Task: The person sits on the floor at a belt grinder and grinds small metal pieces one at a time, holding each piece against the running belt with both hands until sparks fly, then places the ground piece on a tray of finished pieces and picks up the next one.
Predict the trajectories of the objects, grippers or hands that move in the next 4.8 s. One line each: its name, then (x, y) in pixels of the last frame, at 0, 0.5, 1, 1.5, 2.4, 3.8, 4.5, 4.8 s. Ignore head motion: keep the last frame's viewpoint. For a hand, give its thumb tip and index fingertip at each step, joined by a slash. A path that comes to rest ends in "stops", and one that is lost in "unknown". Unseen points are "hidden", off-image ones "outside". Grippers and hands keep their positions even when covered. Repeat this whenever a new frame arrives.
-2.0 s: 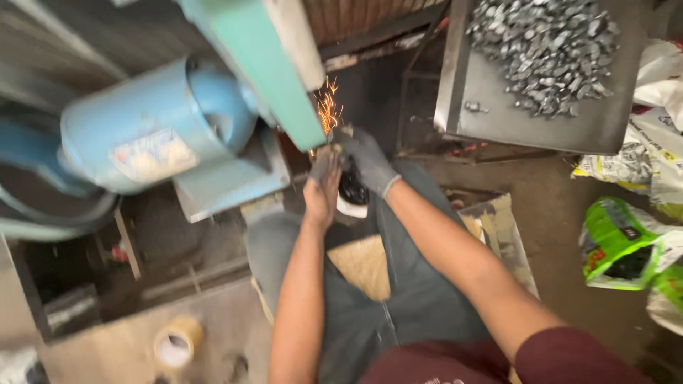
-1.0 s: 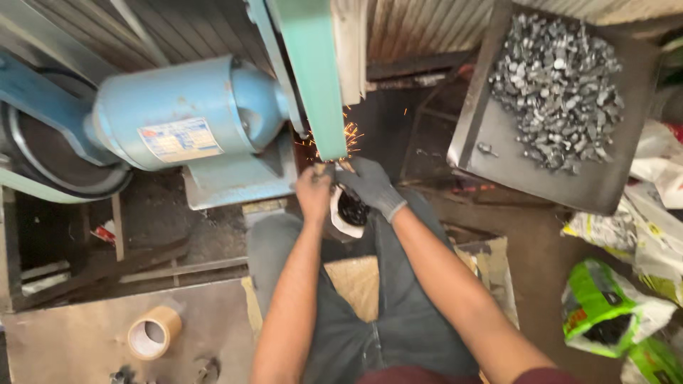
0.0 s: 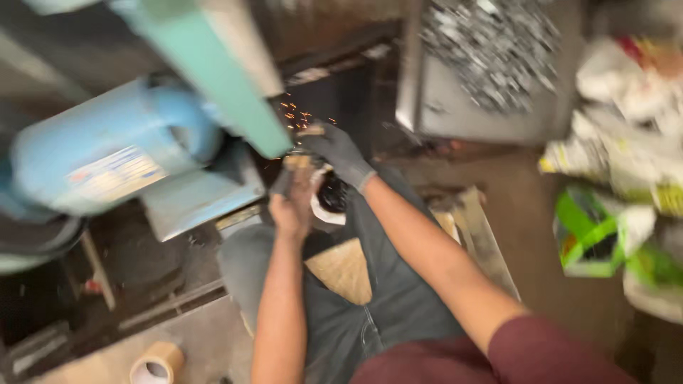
small metal piece: (300, 151) (334, 186) hidden hidden hidden hidden hidden hidden
small metal piece: (434, 107) (430, 103) (317, 190) (296, 161) (304, 157) (303, 166) (302, 156) (309, 178)
left hand: (283, 176)/(296, 158) (329, 196)/(327, 178) (312, 192)/(301, 173) (290, 182)/(295, 168) (295, 175)/(298, 161) (292, 177)/(290, 169) (280, 180)/(292, 167) (311, 198)/(305, 185)
right hand: (309, 139)/(303, 134) (428, 110)/(435, 103) (323, 198)/(323, 177) (297, 173)/(303, 173) (310, 149)/(305, 150) (305, 170)/(303, 154) (310, 149)/(305, 142) (432, 108)/(442, 94)

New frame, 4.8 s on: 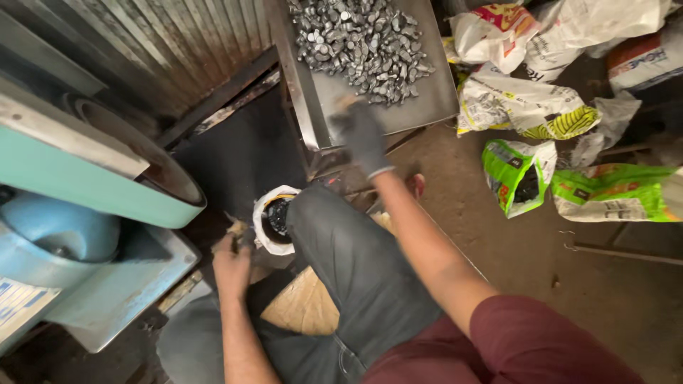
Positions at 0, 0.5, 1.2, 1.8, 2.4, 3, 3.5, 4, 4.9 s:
small metal piece: hidden (334, 116) (294, 171) (252, 229) (221, 217) (234, 216) (220, 209) (224, 212) (225, 215)
left hand: (247, 242)/(237, 230) (284, 241)/(271, 222) (275, 220)/(261, 204) (249, 226)/(245, 209) (226, 238)/(225, 226) (228, 242)/(229, 222) (226, 230)/(220, 218) (220, 226)/(225, 221) (222, 237)/(213, 226)

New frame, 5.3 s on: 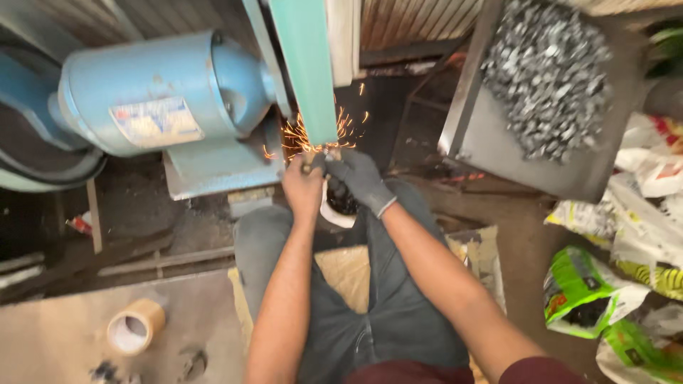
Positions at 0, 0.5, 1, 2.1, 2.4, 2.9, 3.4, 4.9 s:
small metal piece: (464, 156) (464, 156) (464, 156) (364, 188) (337, 178) (325, 155) (345, 170) (322, 151)
left hand: (314, 168)/(309, 157) (316, 172)/(323, 161) (305, 173)/(317, 161) (339, 188)/(342, 164) (329, 181)/(315, 157) (315, 170)/(322, 158) (327, 179)/(328, 179) (316, 163)/(314, 156)
right hand: (328, 162)/(327, 162) (344, 157)/(343, 150) (352, 143)/(348, 137) (368, 188)/(376, 164) (341, 198)/(338, 186) (328, 154)/(326, 156) (343, 179)/(339, 160) (330, 159)/(333, 161)

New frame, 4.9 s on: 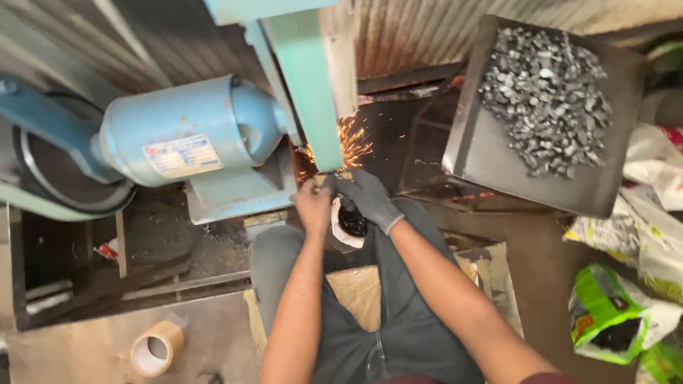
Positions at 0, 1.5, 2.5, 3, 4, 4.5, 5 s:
left hand: (326, 187)/(325, 180) (374, 248)/(383, 235) (324, 193)/(326, 191) (328, 196)/(331, 181) (332, 202)/(333, 184) (324, 195)/(322, 184) (330, 187)/(326, 180)
right hand: (340, 183)/(342, 185) (520, 138)/(539, 134) (337, 201)/(338, 199) (335, 194)/(340, 189) (351, 190)/(349, 178) (340, 188)/(340, 188) (344, 186)/(343, 175)

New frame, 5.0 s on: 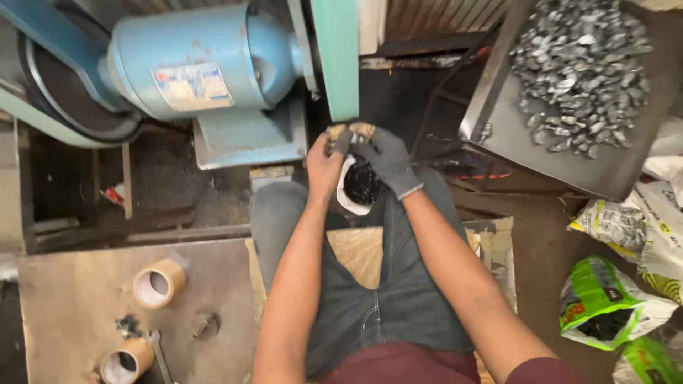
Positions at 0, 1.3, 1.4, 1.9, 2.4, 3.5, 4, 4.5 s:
small metal piece: (351, 134) (378, 177) hidden hidden hidden hidden hidden hidden
small metal piece: (486, 132) (490, 124) (481, 120) (365, 169) (343, 139) (358, 128) (354, 154) (341, 135)
left hand: (340, 145)/(337, 137) (375, 188)/(379, 169) (373, 179)/(379, 158) (344, 175)/(341, 144) (331, 153)/(336, 144) (334, 146)/(348, 134) (335, 163)/(337, 149) (332, 144)/(330, 135)
right hand: (356, 143)/(355, 132) (483, 127)/(494, 115) (465, 127)/(472, 114) (360, 177)/(364, 168) (345, 152)/(346, 155) (366, 120)/(360, 122) (351, 172)/(356, 162) (345, 143)/(352, 144)

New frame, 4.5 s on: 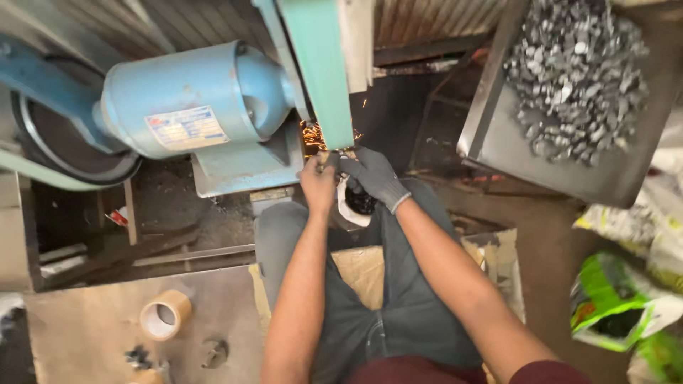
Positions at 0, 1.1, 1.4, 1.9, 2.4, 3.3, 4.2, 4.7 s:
small metal piece: (338, 155) (350, 143) (348, 175) hidden hidden hidden hidden hidden
small metal piece: hidden hidden hidden (492, 136) (355, 182) (343, 153) (353, 151) (353, 171)
left hand: (330, 162)/(327, 153) (326, 165)/(341, 152) (342, 186)/(340, 173) (378, 214)/(378, 192) (340, 186)/(340, 170) (332, 166)/(340, 156) (331, 162)/(348, 148) (336, 180)/(338, 165)
right hand: (343, 161)/(350, 161) (360, 136)/(357, 131) (456, 128)/(461, 125) (486, 137)/(496, 133) (356, 199)/(357, 193) (345, 157)/(344, 163) (362, 137)/(357, 134) (355, 186)/(354, 176)

